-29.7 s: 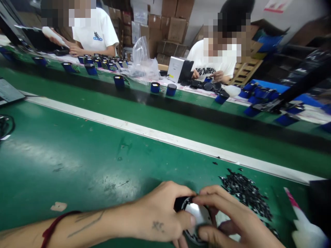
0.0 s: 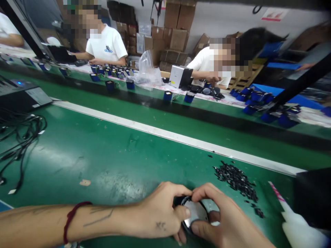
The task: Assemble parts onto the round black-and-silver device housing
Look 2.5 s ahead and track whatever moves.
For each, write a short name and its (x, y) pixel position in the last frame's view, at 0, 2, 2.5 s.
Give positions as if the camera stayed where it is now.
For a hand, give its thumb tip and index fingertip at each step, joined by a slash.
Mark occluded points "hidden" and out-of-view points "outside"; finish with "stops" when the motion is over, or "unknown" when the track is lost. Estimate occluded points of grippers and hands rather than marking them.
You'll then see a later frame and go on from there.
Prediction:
round black-and-silver device housing: (193, 216) (195, 212) (194, 209)
left hand: (192, 218)/(198, 211) (191, 212)/(200, 215) (192, 206)/(201, 197)

